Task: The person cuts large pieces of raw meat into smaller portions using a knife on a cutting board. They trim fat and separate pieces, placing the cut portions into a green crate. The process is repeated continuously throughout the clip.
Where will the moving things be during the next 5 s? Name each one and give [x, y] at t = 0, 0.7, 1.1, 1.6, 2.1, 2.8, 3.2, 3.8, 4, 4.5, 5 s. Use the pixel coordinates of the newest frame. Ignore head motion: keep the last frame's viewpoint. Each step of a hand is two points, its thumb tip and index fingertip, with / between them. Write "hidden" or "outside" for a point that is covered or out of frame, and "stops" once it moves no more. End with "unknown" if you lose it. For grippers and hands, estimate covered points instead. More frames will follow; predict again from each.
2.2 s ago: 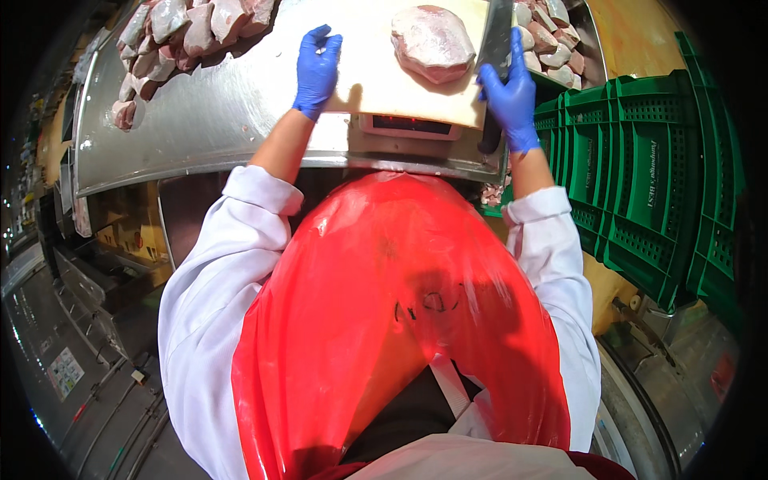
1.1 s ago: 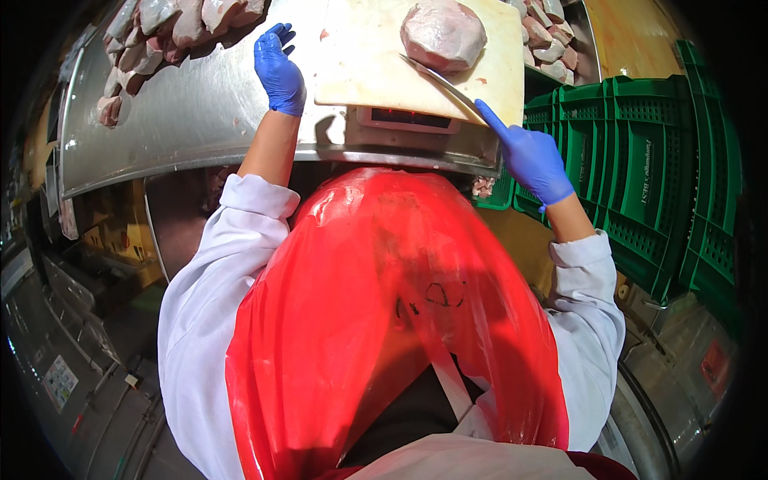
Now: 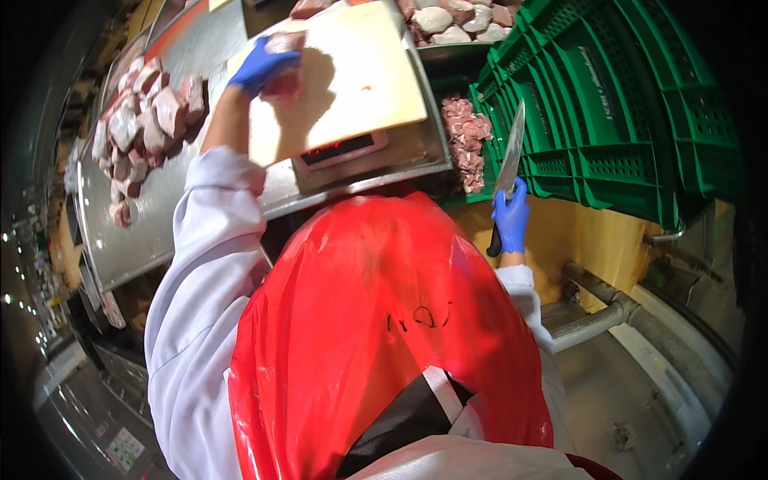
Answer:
large knife with black handle: [509, 166] [504, 145] [482, 150] [475, 174] [494, 132] [435, 62] [334, 64] [305, 113] [275, 106] [373, 118] [306, 86]
long fat-covered pork piece: [169, 112] [169, 112] [170, 107] [196, 96] [338, 75] [313, 81] [304, 82] stops
small pork trimming: hidden hidden hidden hidden hidden hidden hidden hidden hidden [275, 128] [215, 136]
left hand: [293, 58]/[285, 39] [195, 84]/[181, 93] [194, 95]/[177, 104] [196, 101]/[195, 95] [309, 109]/[303, 55] [279, 104]/[278, 110] [282, 115]/[282, 118] [279, 119]/[279, 123] [280, 119]/[278, 123] [258, 137]/[256, 138] [196, 117]/[199, 104]
right hand: [499, 191]/[511, 178] [488, 174]/[500, 156] [463, 188]/[485, 171] [455, 208]/[481, 190] [477, 171]/[499, 150] [426, 108]/[448, 72] [341, 98]/[348, 65] [360, 127]/[311, 106] [336, 112]/[288, 101] [456, 141]/[403, 120] [323, 121]/[314, 76]

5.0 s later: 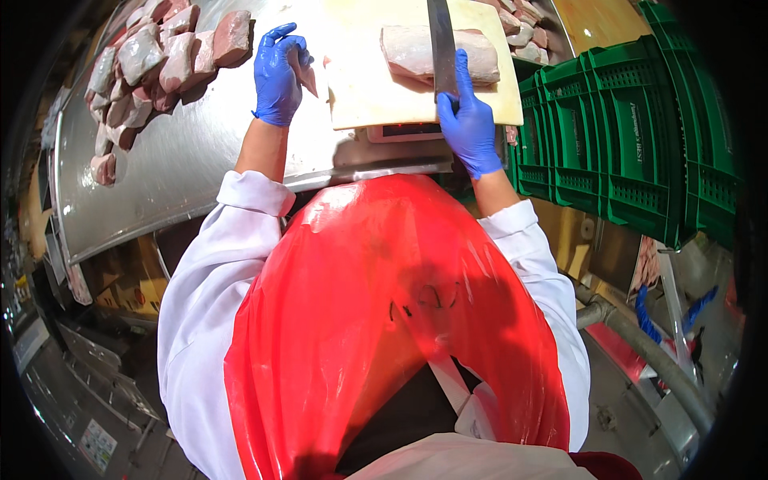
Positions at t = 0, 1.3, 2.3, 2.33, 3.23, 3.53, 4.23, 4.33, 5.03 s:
large knife with black handle: [444, 60] [431, 32] [426, 31] [427, 30] [492, 147] [525, 145] [578, 127] [585, 129] [484, 33]
long fat-covered pork piece: [437, 55] [437, 55] [452, 51] [454, 52] [446, 62] [446, 62] [446, 62] [446, 62] [443, 56]
small pork trimming: [305, 72] hidden hidden hidden [256, 60] [159, 186] [451, 134] [510, 118] hidden
flat pink pork slice: hidden [392, 59] [403, 71] [404, 72] [286, 28] [161, 148] hidden hidden hidden
left hand: [290, 42]/[295, 29] [362, 44]/[356, 39] [400, 47]/[393, 43] [401, 48]/[393, 44] [261, 24]/[265, 19] [142, 161]/[143, 157] [457, 135]/[455, 121] [507, 114]/[501, 98] [392, 57]/[396, 41]
right hand: [446, 98]/[459, 55] [415, 51]/[451, 25] [420, 45]/[445, 23] [423, 43]/[444, 23] [492, 201]/[510, 163] [515, 188]/[539, 156] [562, 149]/[591, 126] [566, 152]/[590, 131] [472, 49]/[480, 31]

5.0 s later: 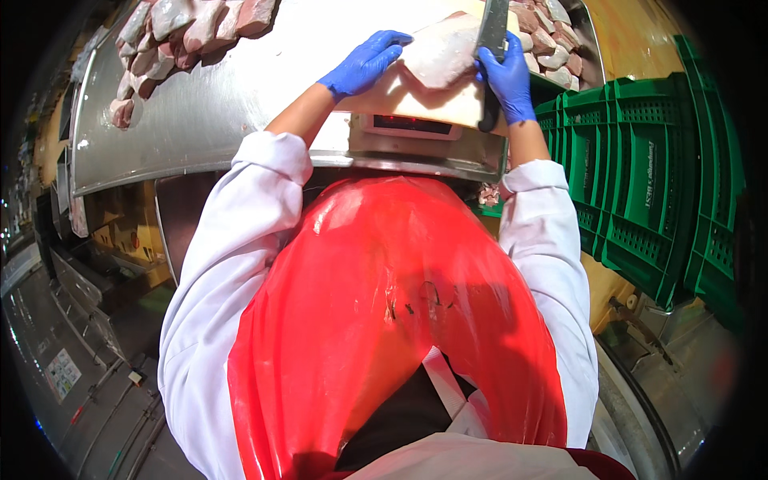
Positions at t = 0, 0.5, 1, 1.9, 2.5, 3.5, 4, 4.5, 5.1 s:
large knife with black handle: [493, 36] [422, 88] [469, 98] [409, 35] [413, 101] [451, 149] [539, 201] [555, 218] [433, 57]
long fat-covered pork piece: [442, 53] [445, 52] [441, 52] [450, 49] [442, 55] [442, 55] [442, 55] [446, 57] [478, 73]
small pork trimming: hidden hidden hidden [388, 52] [360, 24] hidden hidden hidden hidden
left hand: [390, 48]/[399, 34] [326, 29]/[325, 21] [403, 69]/[393, 68] [374, 47]/[372, 47] [373, 29]/[369, 26] [384, 58]/[391, 52] [507, 83]/[501, 77] [437, 50]/[482, 52] [376, 72]/[341, 32]
right hand: [477, 50]/[490, 33] [442, 149]/[439, 107] [461, 151]/[481, 110] [409, 87]/[425, 37] [402, 159]/[428, 105] [429, 199]/[469, 156] [507, 223]/[555, 212] [526, 237]/[565, 228] [459, 110]/[456, 66]

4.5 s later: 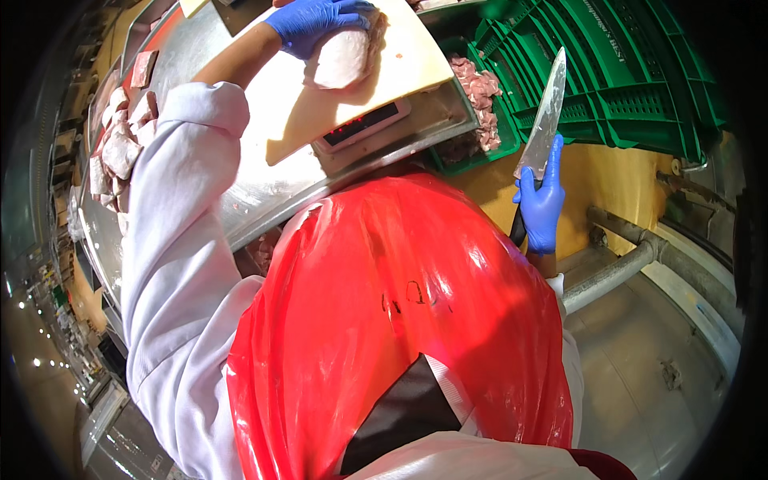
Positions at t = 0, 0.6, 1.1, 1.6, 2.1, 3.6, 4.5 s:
large knife with black handle: [542, 134] [332, 59] [448, 99] [338, 43] [403, 142] [331, 112] [349, 61]
long fat-covered pork piece: [344, 52] [376, 47] [376, 47] [376, 47] [366, 48] [377, 49] [388, 41]
long thin pork strip: hidden hidden hidden [339, 90] [363, 87] [354, 63] [368, 75]
left hand: [337, 49]/[373, 25] [300, 102]/[251, 89] [350, 89]/[331, 64] [322, 106]/[313, 90] [347, 58]/[334, 57] [336, 54]/[332, 49] [345, 35]/[345, 31]
right hand: [525, 168]/[559, 138] [389, 87]/[354, 54] [498, 133]/[472, 94] [359, 75]/[348, 28] [427, 201]/[424, 144] [342, 161]/[349, 104] [362, 77]/[357, 39]

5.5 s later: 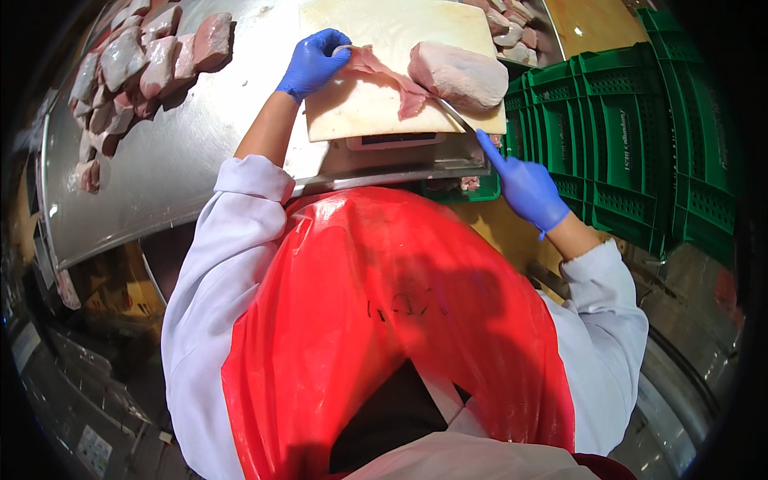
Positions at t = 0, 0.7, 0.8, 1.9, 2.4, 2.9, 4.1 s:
large knife with black handle: [458, 118] [550, 170] [553, 178] [500, 74] [440, 72] [450, 152] [445, 45]
long thin pork strip: [386, 76] [339, 79] [311, 71] hidden hidden hidden hidden
left hand: [345, 49]/[343, 44] [343, 72]/[341, 69] [299, 59]/[302, 53] [448, 50]/[445, 36] [356, 29]/[339, 18] [361, 44]/[349, 40] [416, 84]/[404, 81]
right hand: [504, 177]/[481, 131] [533, 206]/[562, 181] [534, 209]/[562, 186] [480, 82]/[494, 67] [453, 117]/[463, 77] [476, 206]/[470, 168] [435, 107]/[458, 66]

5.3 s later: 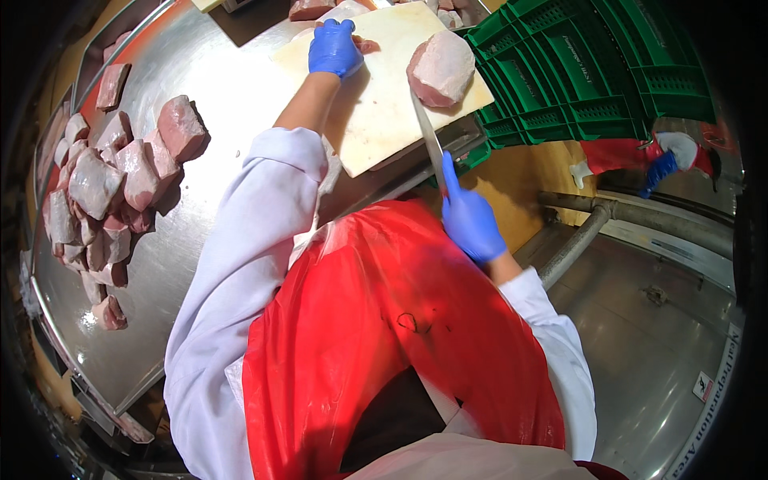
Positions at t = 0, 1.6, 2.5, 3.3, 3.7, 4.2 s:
large knife with black handle: [432, 146] [535, 117] [494, 135] [517, 116] [470, 75] [396, 69]
long fat-covered pork piece: [440, 70] outside hidden hidden hidden hidden
rectangular pink pork piece: [181, 127] [181, 127] [179, 137] [387, 79] stops
left hand: [361, 46]/[359, 39] outside [183, 133]/[178, 136] [330, 92]/[310, 94] [347, 110]/[341, 115] [350, 102]/[339, 108]
right hand: [451, 201]/[451, 154] [532, 144]/[544, 116] [496, 174]/[509, 139] [518, 149]/[524, 124] [480, 113]/[482, 81] [408, 92]/[400, 50]

